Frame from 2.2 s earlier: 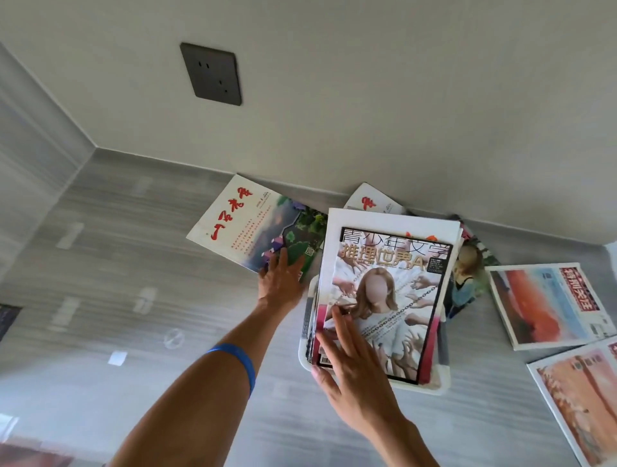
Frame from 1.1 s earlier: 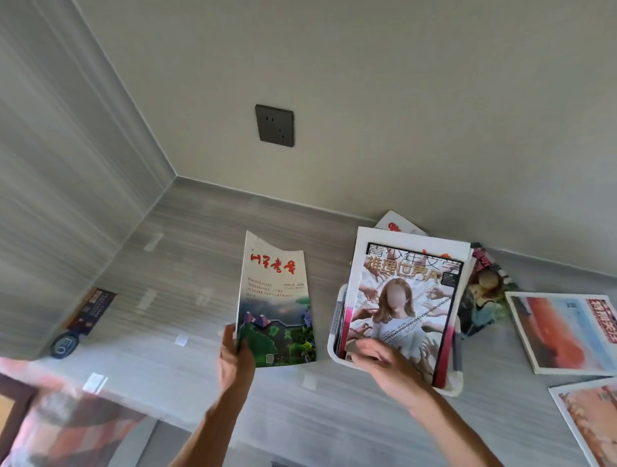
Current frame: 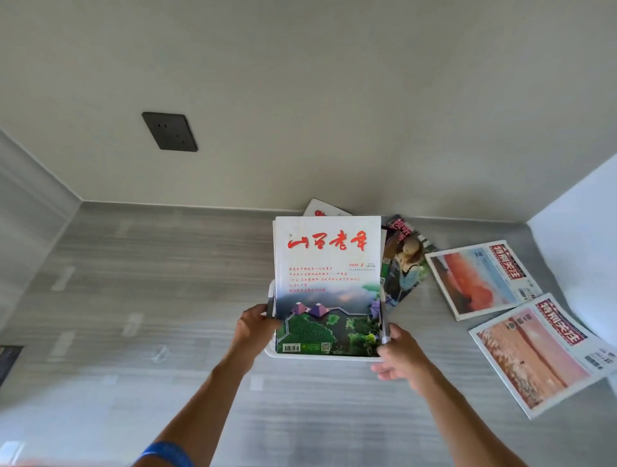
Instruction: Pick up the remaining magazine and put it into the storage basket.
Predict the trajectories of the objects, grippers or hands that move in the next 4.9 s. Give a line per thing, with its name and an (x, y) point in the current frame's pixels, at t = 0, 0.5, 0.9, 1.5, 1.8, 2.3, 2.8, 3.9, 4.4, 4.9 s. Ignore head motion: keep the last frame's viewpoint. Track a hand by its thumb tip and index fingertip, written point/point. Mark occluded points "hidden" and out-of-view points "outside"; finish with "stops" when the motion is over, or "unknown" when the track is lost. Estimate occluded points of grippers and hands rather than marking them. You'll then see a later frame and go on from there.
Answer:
white magazine with red-brown landscape cover: (326, 210) (326, 210) (326, 210) (326, 210) (345, 250) (372, 306) (382, 315) (355, 295) (243, 284) (277, 315)
white plastic storage basket: (326, 352) (294, 351) (258, 347) (252, 354) stops
left hand: (277, 326)/(280, 312) (249, 336)/(250, 318) (215, 346)/(198, 329) (338, 315)/(329, 280) (343, 321)/(346, 295) (374, 350)/(370, 339) (368, 332)/(361, 323) (317, 316)/(316, 315) (206, 332)/(189, 319) (220, 381)/(210, 346)
right hand: (381, 349)/(377, 331) (348, 334)/(340, 314) (310, 310)/(306, 296) (384, 311)/(383, 277) (385, 327)/(368, 295) (400, 398)/(377, 366) (417, 400)/(408, 365) (397, 301)/(393, 296) (289, 298)/(285, 285) (310, 435)/(313, 408)

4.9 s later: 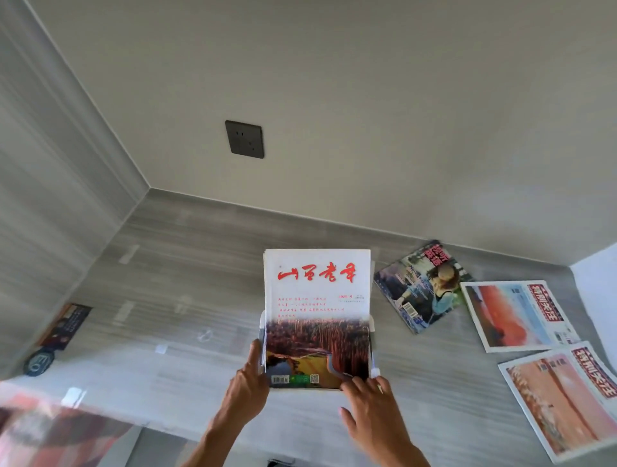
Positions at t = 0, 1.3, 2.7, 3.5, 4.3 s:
white magazine with red-brown landscape cover: (317, 318) (328, 334) (323, 303) (311, 301) (311, 301)
magazine with woman in blue on cover: (424, 286) (424, 286) (424, 286) (424, 286) (430, 347)
stack of magazines: hidden (332, 288) (329, 242) (325, 232) (325, 232)
left hand: (261, 368)/(254, 335) (306, 333)/(292, 300) (294, 304)/(292, 268) (385, 326)/(396, 294) (416, 356)/(399, 333)
right hand: (338, 433)/(344, 409) (356, 343)/(366, 313) (348, 305)/(352, 281) (409, 346)/(417, 326) (462, 419)/(457, 391)

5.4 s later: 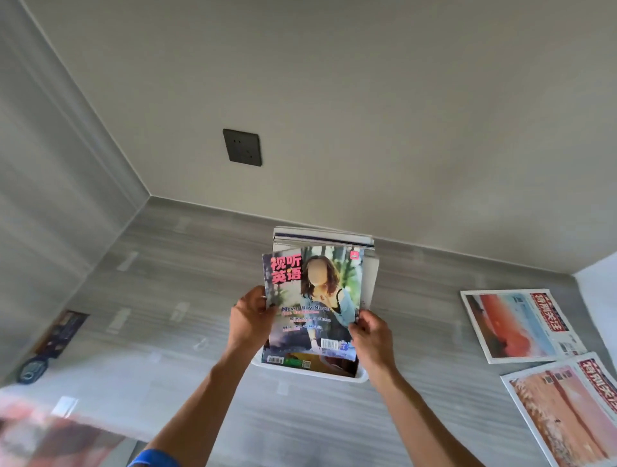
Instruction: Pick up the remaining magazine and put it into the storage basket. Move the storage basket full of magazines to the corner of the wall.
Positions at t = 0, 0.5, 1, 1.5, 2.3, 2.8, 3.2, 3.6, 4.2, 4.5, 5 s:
magazine with pink field cover: (569, 412) (569, 412) (569, 412) (565, 407) (511, 413) (349, 305) (316, 314) (309, 315) stops
magazine with red and blue sunset cover: (521, 324) (521, 324) (521, 324) (521, 324) (521, 324) (521, 324) (521, 324) (521, 324) (529, 324) (484, 386) (455, 435)
left hand: (277, 303)/(276, 300) (289, 316)/(287, 305) (477, 388)/(487, 373) (521, 411)/(528, 402) (488, 387)/(483, 357) (316, 326)/(325, 308) (275, 314)/(281, 303) (387, 347)/(398, 329) (432, 370)/(448, 356) (431, 376)/(434, 359) (446, 399)/(450, 390)
right hand: (351, 327)/(346, 326) (377, 348)/(376, 334) (554, 438)/(558, 427) (584, 450)/(596, 466) outside/(535, 446) (380, 342)/(383, 305) (347, 320)/(343, 323) (461, 373)/(465, 364) (497, 350)/(497, 347) (505, 466)/(508, 466) (495, 464)/(498, 457)

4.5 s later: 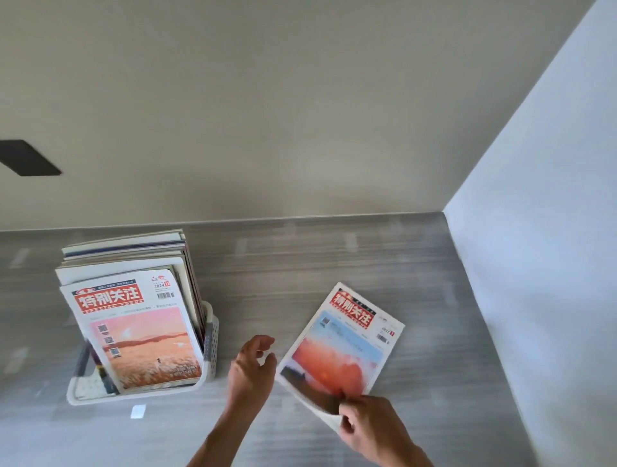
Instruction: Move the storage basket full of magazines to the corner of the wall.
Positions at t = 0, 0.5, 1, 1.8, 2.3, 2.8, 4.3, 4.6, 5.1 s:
magazine with red and blue sunset cover: (339, 351) (309, 410) (124, 300) (151, 338) (152, 353) (139, 378) outside outside outside
white plastic storage basket: (137, 391) (137, 391) (137, 391) (137, 391) (137, 391) (137, 391) outside outside outside
stack of magazines: (123, 247) (123, 247) (123, 247) (123, 247) (137, 270) (132, 339) outside outside outside
left hand: (272, 361)/(276, 342) (290, 380)/(296, 369) (54, 317)/(56, 298) (65, 405)/(81, 354) (105, 345)/(96, 309) (83, 390)/(75, 345) outside outside outside
right hand: (347, 431)/(352, 429) (344, 429)/(350, 419) (169, 316)/(157, 310) (169, 404)/(174, 409) (134, 325)/(152, 295) (129, 383)/(151, 338) outside outside outside

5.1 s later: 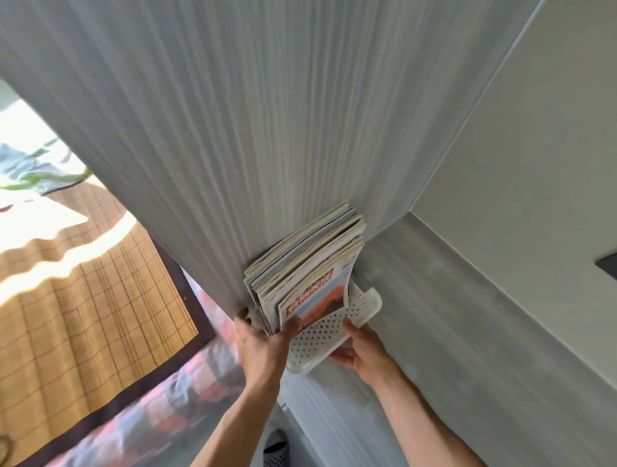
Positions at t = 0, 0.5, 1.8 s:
left hand: (300, 319)/(257, 309) (298, 322)/(270, 303) (299, 316)/(282, 283)
right hand: (340, 322)/(340, 321) (337, 274)/(336, 241) (349, 263)/(341, 233)

